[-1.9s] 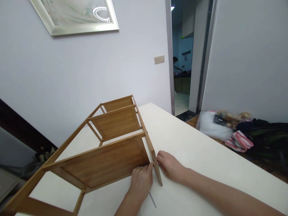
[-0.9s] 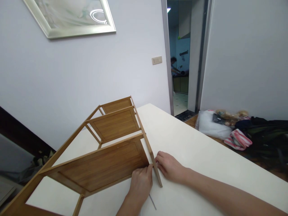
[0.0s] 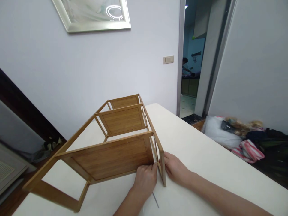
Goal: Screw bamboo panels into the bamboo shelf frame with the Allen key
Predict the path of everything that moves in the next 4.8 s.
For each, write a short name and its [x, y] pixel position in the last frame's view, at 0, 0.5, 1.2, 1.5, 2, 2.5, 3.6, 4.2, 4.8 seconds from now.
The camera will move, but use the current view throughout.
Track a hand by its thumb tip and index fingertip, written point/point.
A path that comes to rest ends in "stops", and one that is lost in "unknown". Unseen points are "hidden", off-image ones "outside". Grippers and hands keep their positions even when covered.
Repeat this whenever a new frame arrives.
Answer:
bamboo shelf frame with panels: [115, 144] [117, 140] [120, 139] [118, 140] [116, 140] [114, 142] [122, 138] [119, 139] [118, 140]

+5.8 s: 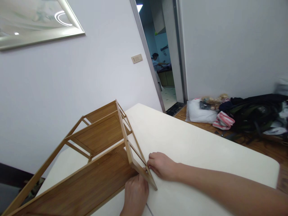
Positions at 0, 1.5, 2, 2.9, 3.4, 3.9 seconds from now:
bamboo shelf frame with panels: [93, 161] [106, 144] [114, 139] stops
left hand: [142, 177]/[146, 174] outside outside/[103, 214] outside outside outside
right hand: [149, 166]/[151, 169] [153, 150]/[156, 152] [156, 144]/[163, 148] [120, 200]/[121, 202] [123, 210]/[121, 212] [121, 201]/[119, 201]

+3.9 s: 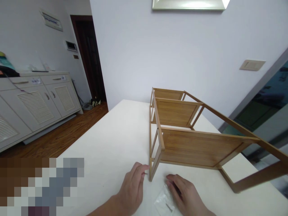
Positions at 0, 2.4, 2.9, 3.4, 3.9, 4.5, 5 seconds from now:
small metal screw: [146, 173] hidden [146, 158] [146, 158] [146, 158] [146, 159] hidden
right hand: [170, 182]/[165, 179] [161, 161]/[162, 164] stops

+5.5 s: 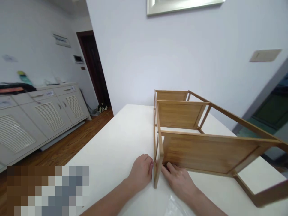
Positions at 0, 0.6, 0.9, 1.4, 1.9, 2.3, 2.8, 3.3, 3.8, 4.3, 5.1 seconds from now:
bamboo shelf frame with panels: [194, 136] [186, 131] [185, 130] [186, 132] [193, 135] [191, 135] [189, 135] [192, 134] [195, 134] [195, 134] [200, 144]
left hand: [150, 164]/[153, 167] [147, 166]/[149, 163] [147, 166]/[150, 164] [149, 164]/[151, 164] [150, 162]/[152, 166] [150, 164]/[152, 165] [151, 165]/[152, 166] [151, 165]/[153, 167] [151, 162]/[152, 163] [150, 165]/[152, 167] [153, 175]/[154, 176]
right hand: [169, 170]/[158, 161] [173, 171]/[156, 160] [172, 171]/[156, 161] [171, 172]/[155, 161] [169, 170]/[162, 166] [170, 174]/[166, 172] [169, 174]/[166, 173] [168, 174]/[165, 171] [167, 174]/[161, 167] [165, 174]/[159, 161] [166, 185]/[159, 174]

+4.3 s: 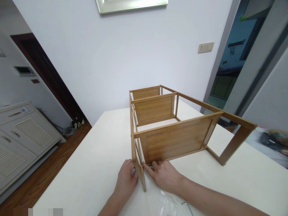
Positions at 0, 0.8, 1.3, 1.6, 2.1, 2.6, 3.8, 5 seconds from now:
bamboo shelf frame with panels: [170, 124] [175, 132] [171, 135] [171, 134] [171, 128] [171, 123] [170, 124] [165, 124]
small metal screw: hidden hidden [142, 177] [142, 177] [141, 173] [140, 168] stops
left hand: [137, 168]/[139, 170] [140, 178]/[141, 179] [141, 181]/[140, 177] [142, 180]/[140, 179] [139, 174]/[140, 174] [137, 167]/[139, 170] stops
right hand: [152, 172]/[144, 161] [154, 183]/[146, 175] [156, 186]/[148, 181] [155, 183]/[150, 176] [154, 175]/[148, 173] [155, 164]/[155, 167] [154, 163]/[154, 167] [152, 165]/[152, 167]

